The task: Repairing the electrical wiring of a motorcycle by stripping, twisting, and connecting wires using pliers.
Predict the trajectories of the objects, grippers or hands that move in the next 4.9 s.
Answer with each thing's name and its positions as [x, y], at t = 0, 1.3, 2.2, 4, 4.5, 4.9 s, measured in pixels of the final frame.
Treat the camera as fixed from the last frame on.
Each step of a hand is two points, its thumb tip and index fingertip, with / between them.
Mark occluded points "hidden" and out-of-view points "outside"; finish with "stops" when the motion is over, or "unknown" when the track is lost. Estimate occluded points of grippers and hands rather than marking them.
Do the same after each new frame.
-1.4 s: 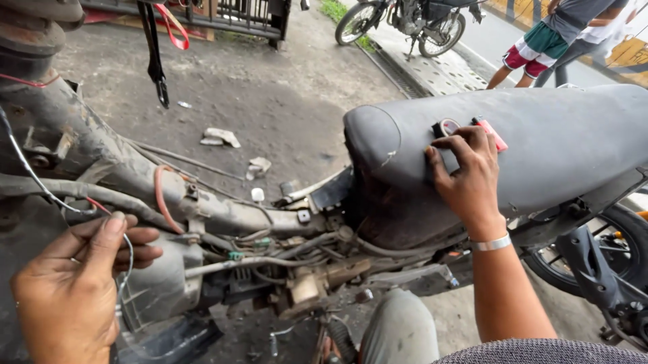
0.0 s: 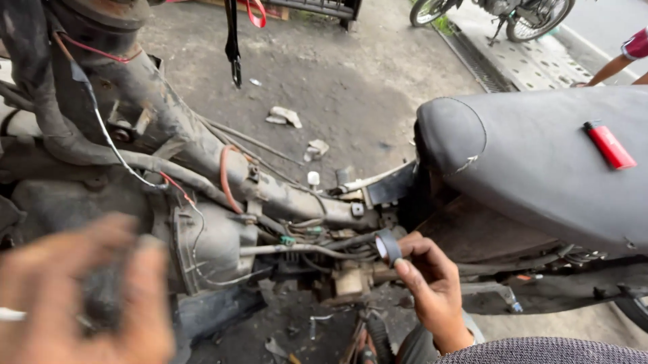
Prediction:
roll of black electrical tape: [387, 247] [346, 275] hidden [538, 140] [534, 135] [534, 135]
left hand: [179, 243]/[162, 221] [292, 245]/[290, 244] [342, 303]/[341, 291] [161, 271]/[178, 234] [63, 262]/[59, 237] [167, 222]/[155, 215]
right hand: [399, 262]/[396, 258] [348, 275]/[348, 259] [355, 300]/[371, 300] [543, 132]/[550, 125] [240, 230]/[244, 205] [215, 200]/[218, 188]

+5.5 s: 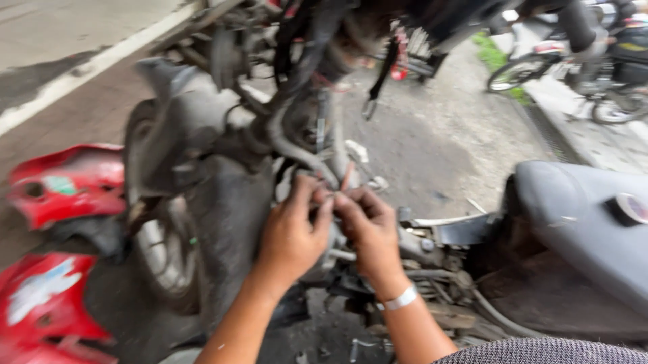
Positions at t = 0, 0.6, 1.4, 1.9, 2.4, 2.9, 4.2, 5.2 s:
thin grey and red spliced wire: [333, 192] [311, 198] [331, 201] [334, 199] [311, 200] [319, 198] [330, 203] [295, 194]
left hand: [332, 199]/[324, 196] [316, 197]/[313, 195] [329, 213]/[327, 214] [330, 206]/[328, 205] [319, 203]/[311, 206] [322, 201]/[317, 200] [315, 200]/[307, 210] [302, 198]/[303, 203]
right hand: [341, 196]/[339, 202] [336, 200]/[344, 215] [339, 199]/[336, 210] [350, 196]/[339, 201] [331, 200]/[330, 206] [337, 202]/[338, 210] [339, 212]/[336, 222] [326, 195]/[325, 204]

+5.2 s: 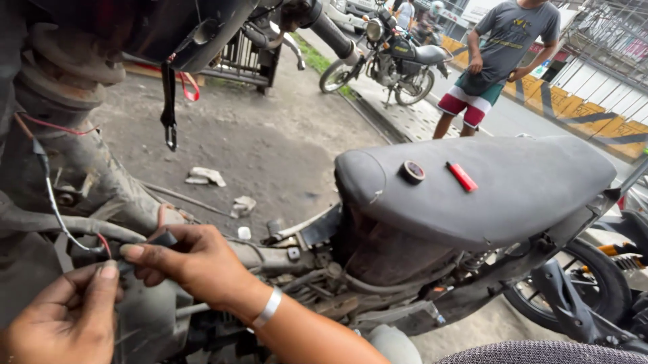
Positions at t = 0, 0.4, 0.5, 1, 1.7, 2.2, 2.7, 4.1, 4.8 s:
thin grey and red spliced wire: [109, 259] [114, 262] [113, 265] [117, 261] [136, 254] [139, 258] [133, 258] [122, 262] [139, 262]
strip of black electrical tape: [162, 240] [160, 234] [157, 236] [124, 248] [111, 255] [102, 260] [135, 254] [103, 269] [112, 268]
left hand: [108, 264]/[113, 269] [113, 268]/[120, 275] [110, 272]/[107, 273] [117, 271]/[121, 268] [128, 263]/[128, 256] [130, 256]/[139, 273] [118, 255]/[129, 254] [111, 266]/[116, 263] [128, 265]/[135, 257]
right hand: [131, 252]/[138, 261] [136, 244]/[129, 251] [130, 246]/[120, 252] [112, 250]/[131, 270] [140, 267]/[144, 270] [148, 265]/[146, 274] [151, 267]/[145, 276] [143, 265]/[146, 277] [148, 261]/[148, 278]

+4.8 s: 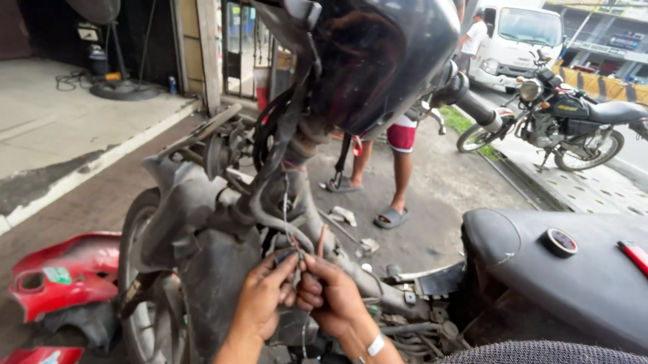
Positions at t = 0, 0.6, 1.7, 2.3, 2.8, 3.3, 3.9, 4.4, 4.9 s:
strip of black electrical tape: [287, 257] [299, 266] hidden hidden hidden [304, 260] [306, 258] hidden hidden
left hand: [294, 259]/[299, 255] [296, 251]/[284, 252] [302, 251]/[302, 256] [294, 251]/[295, 252] [309, 254]/[302, 253] [297, 254]/[300, 250] [301, 259]/[303, 250] [301, 245]/[303, 247] [297, 249]/[294, 262]
right hand: [307, 258]/[304, 270] [308, 262]/[300, 269] [312, 250]/[315, 261] [307, 259]/[307, 265] [302, 284]/[306, 270] [312, 259]/[310, 265] [314, 260]/[315, 271] [313, 254]/[312, 250] [310, 261]/[310, 266]

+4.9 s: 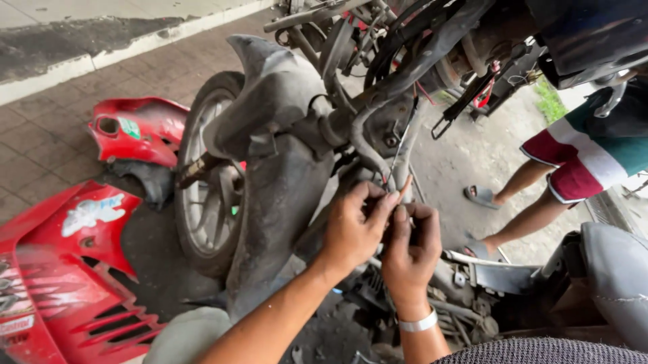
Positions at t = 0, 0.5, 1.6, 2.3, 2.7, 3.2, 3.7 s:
thin grey and red spliced wire: [391, 197] [392, 199] [409, 199] [396, 179] [406, 176] [405, 178] hidden
strip of black electrical tape: hidden hidden [417, 218] [435, 161] [431, 153] [431, 151] hidden
left hand: [393, 195]/[383, 206] [394, 194]/[385, 213] [415, 198]/[417, 209] [407, 191]/[387, 168] [413, 181]/[407, 175] [407, 185]/[405, 184] [441, 191]/[433, 160]
right hand: [403, 213]/[399, 217] [390, 225]/[392, 211] [433, 230]/[424, 231] [488, 140]/[494, 143] [461, 107]/[465, 109] [460, 102]/[474, 110] [467, 138]/[486, 151]

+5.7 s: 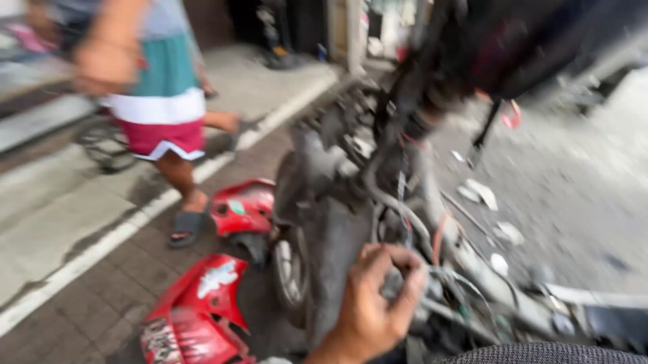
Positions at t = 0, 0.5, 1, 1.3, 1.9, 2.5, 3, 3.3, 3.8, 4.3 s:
thin grey and red spliced wire: [420, 265] [445, 274] [445, 277] [441, 278] [442, 267] [455, 267] [460, 268] [456, 263] [444, 248] [440, 238]
yellow-handled cutting pliers: hidden outside [461, 325] [459, 326] [481, 306] [492, 283] [497, 281] [490, 279] [484, 268] [483, 252]
left hand: [418, 273]/[418, 272] [448, 281]/[446, 278] [446, 284]/[448, 275] [450, 285]/[449, 278] [438, 266]/[454, 262] [451, 276]/[451, 269] [457, 278]/[457, 268] [455, 272]/[455, 263] [443, 255]/[448, 260] [445, 247]/[447, 251]

